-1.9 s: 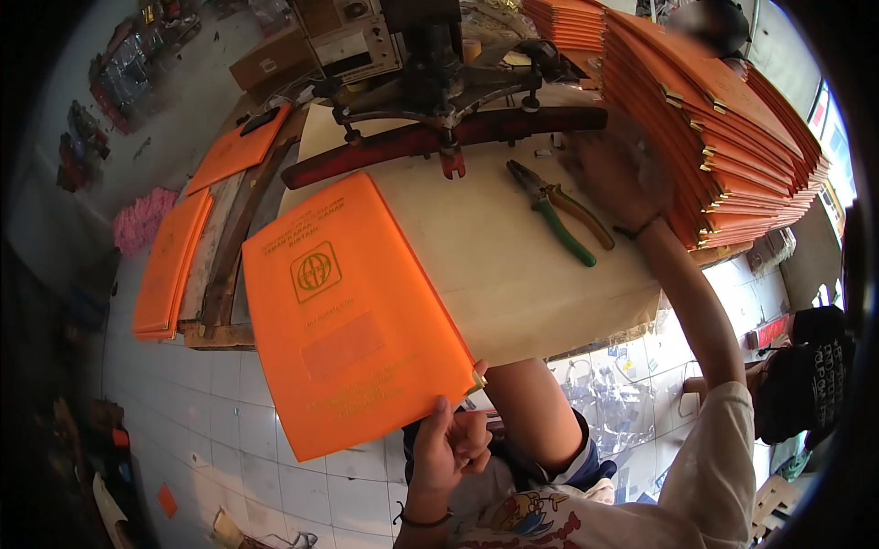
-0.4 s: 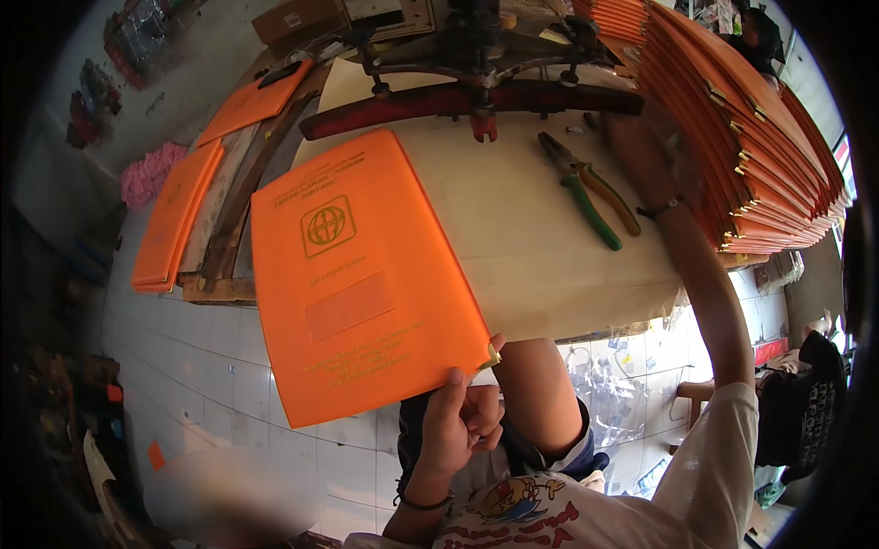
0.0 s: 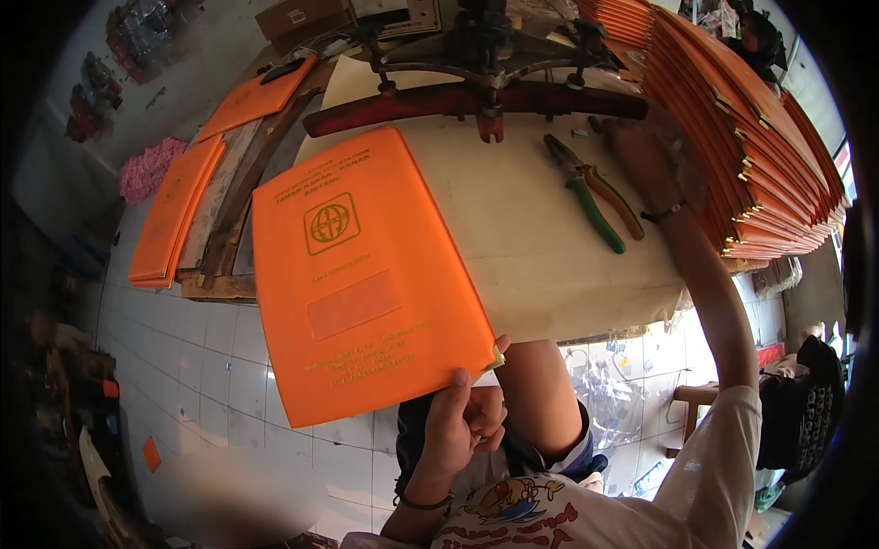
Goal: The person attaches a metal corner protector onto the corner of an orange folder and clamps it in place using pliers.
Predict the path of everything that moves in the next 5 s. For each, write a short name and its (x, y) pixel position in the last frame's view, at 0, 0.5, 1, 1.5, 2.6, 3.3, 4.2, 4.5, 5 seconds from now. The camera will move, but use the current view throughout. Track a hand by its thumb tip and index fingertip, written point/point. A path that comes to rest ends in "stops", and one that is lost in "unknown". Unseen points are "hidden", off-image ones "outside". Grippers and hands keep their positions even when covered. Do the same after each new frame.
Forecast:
orange folder with gold print: (363, 279) (364, 277) (364, 279) (362, 279) (372, 296) (346, 296) (363, 293) stops
left hand: (453, 365)/(498, 341) (452, 363)/(497, 339) (452, 366)/(498, 339) (454, 365)/(499, 340) (438, 384)/(484, 347) (413, 370)/(481, 371) (444, 360)/(478, 386) (436, 374)/(468, 395) (431, 375)/(474, 345)
right hand: (613, 131)/(613, 128) (614, 137)/(610, 132) (614, 136)/(608, 129) (613, 137)/(602, 127) (512, 385)/(512, 343) (484, 373)/(494, 339) (484, 374)/(499, 345) (566, 287)/(573, 276) (609, 208)/(623, 215)

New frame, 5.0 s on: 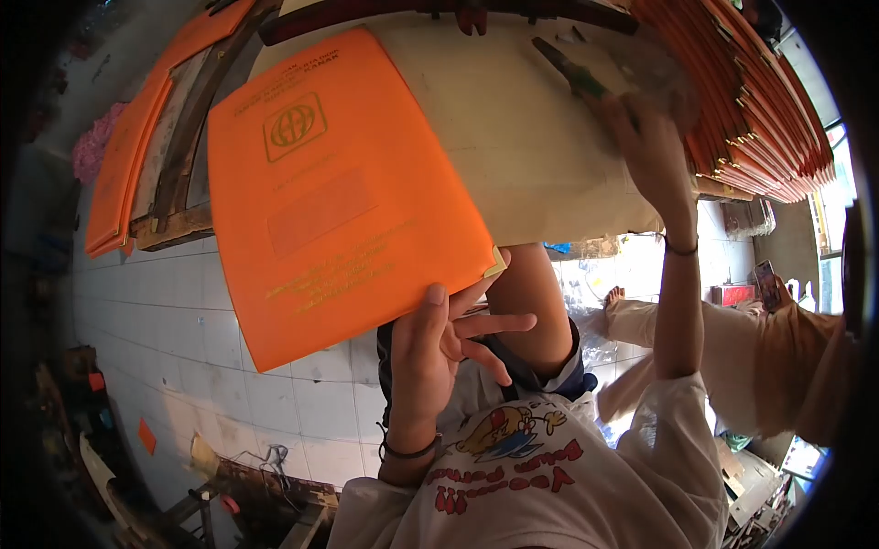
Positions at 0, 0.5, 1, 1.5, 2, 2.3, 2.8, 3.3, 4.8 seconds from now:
orange folder with gold print: (338, 195) (344, 186) (343, 188) (347, 185) (346, 185) (344, 185) (343, 186) (345, 188) (336, 155)
green and yellow handled pliers: (588, 85) (613, 226) (584, 265) (558, 299) (551, 304) (550, 306) (548, 305) (551, 305) (603, 263)
gold metal corner protector: (499, 264) (509, 231) (509, 234) (507, 237) (507, 235) (505, 235) (505, 234) (499, 236) (519, 187)
left hand: (423, 281)/(465, 247) (436, 248)/(490, 218) (441, 252)/(479, 217) (443, 254)/(483, 226) (443, 255)/(484, 226) (445, 252)/(478, 223) (447, 255)/(481, 228) (471, 428)/(498, 381) (511, 198)/(510, 175)
right hand: (603, 109)/(615, 120) (647, 257)/(622, 277) (617, 309)/(588, 291) (578, 353)/(559, 322) (569, 357)/(550, 326) (565, 358)/(554, 313) (557, 366)/(547, 331) (567, 366)/(546, 332) (622, 326)/(605, 304)

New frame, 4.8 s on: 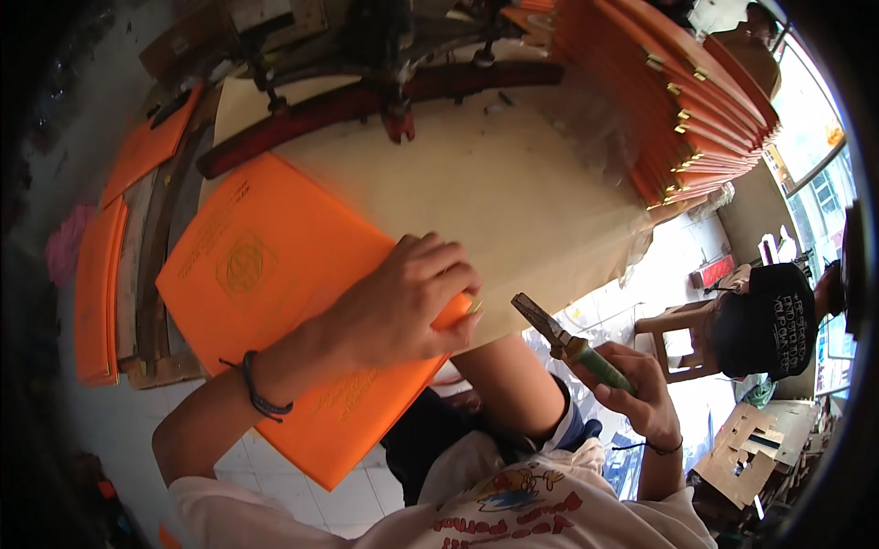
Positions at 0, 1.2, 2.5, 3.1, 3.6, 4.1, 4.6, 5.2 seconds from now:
orange folder with gold print: (299, 313) (292, 297) (284, 305) (284, 302) (285, 306) (292, 307) stops
green and yellow handled pliers: (569, 347) (573, 317) (550, 298) (557, 297) (553, 296) (548, 309) (547, 313) (542, 317)
gold metal corner protector: (475, 305) (474, 299) (463, 271) (461, 274) stops
left hand: (471, 317)/(465, 295) (477, 308)/(465, 288) (462, 291)/(448, 271) (465, 291)/(449, 270) (465, 291)/(450, 266) (463, 300)/(449, 268) (464, 298)/(449, 269) (464, 293)/(446, 277)
right hand: (598, 397)/(580, 376) (573, 362)/(570, 338) (561, 336)/(560, 315) (567, 333)/(564, 310) (566, 333)/(569, 318) (561, 342)/(561, 327) (555, 346)/(558, 337) (549, 357)/(550, 348)

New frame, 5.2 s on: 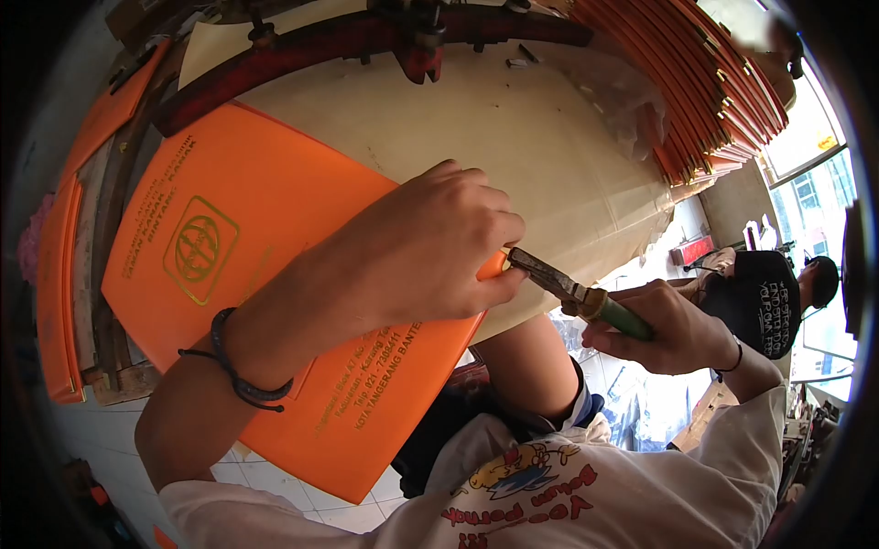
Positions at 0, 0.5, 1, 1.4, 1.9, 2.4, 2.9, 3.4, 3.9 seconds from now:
left hand: (513, 273)/(488, 253) (510, 271)/(480, 251) (504, 275)/(489, 245) (505, 279)/(482, 249) (499, 276)/(470, 253) stops
right hand: (597, 345)/(593, 334) (595, 345)/(588, 332) (594, 329)/(582, 310) (595, 330)/(581, 312) (605, 325)/(586, 302) (616, 342)/(582, 328) (621, 344)/(586, 330) (622, 345)/(593, 332) (611, 344)/(587, 327)

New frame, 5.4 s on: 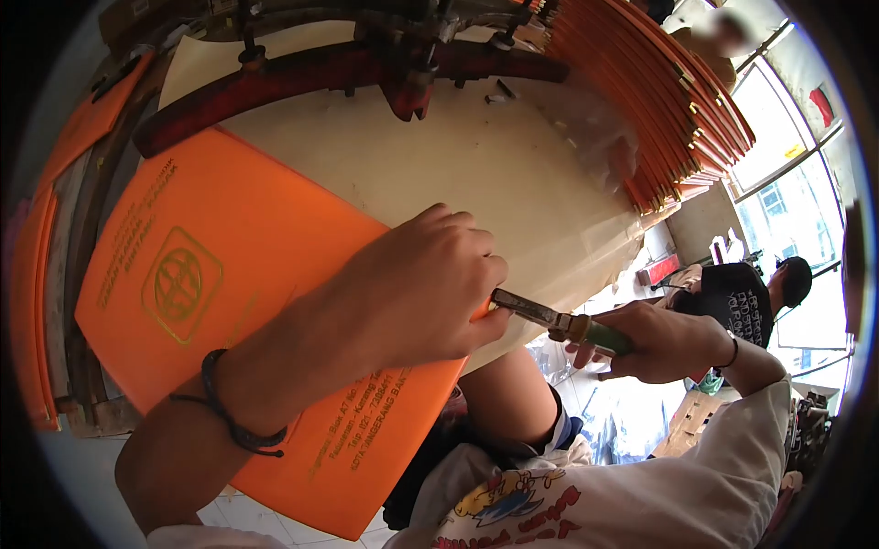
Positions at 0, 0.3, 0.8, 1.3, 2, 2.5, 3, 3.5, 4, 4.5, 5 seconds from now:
orange folder with gold print: (264, 327) (265, 326) (267, 323) (275, 325) (274, 327) (271, 329) (273, 328) (275, 326) (277, 328) stops
right hand: (601, 374)/(573, 355) (613, 369)/(575, 358) (601, 367)/(580, 356) (605, 350)/(579, 349) (588, 357)/(565, 325) (592, 340)/(573, 329) (606, 372)/(569, 361) (599, 371)/(572, 354) (583, 371)/(562, 352) (597, 362)/(570, 338) (602, 364)/(567, 350)

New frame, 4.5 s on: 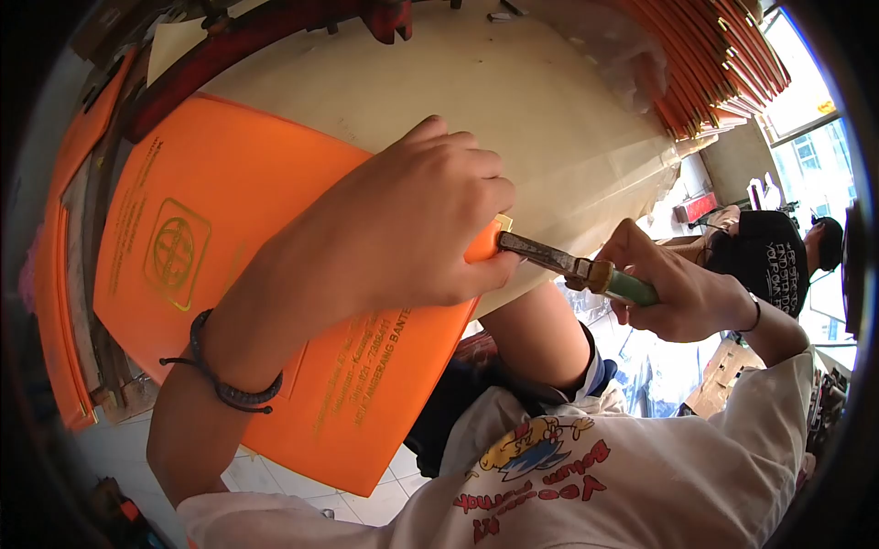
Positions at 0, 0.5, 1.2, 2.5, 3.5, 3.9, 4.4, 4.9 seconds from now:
orange folder with gold print: (272, 283) (273, 287) (280, 283) (277, 292) (299, 329) (280, 344) (406, 308) (407, 301)
green and yellow handled pliers: (593, 274) (592, 265) (588, 264) (589, 281) (530, 397) (526, 395) (532, 401) (563, 389)
left hand: (497, 258)/(474, 219) (503, 250)/(480, 218) (497, 247)/(476, 216) (502, 260)/(476, 219) (512, 388)/(516, 378) (437, 453)/(440, 463) (502, 469)/(495, 477) (491, 477)/(486, 489)
right hand: (631, 306)/(601, 276) (637, 309)/(598, 290) (615, 298)/(593, 271) (632, 315)/(600, 313) (558, 422)/(542, 429) (552, 422)/(536, 430) (558, 426)/(548, 430) (586, 418)/(577, 413)

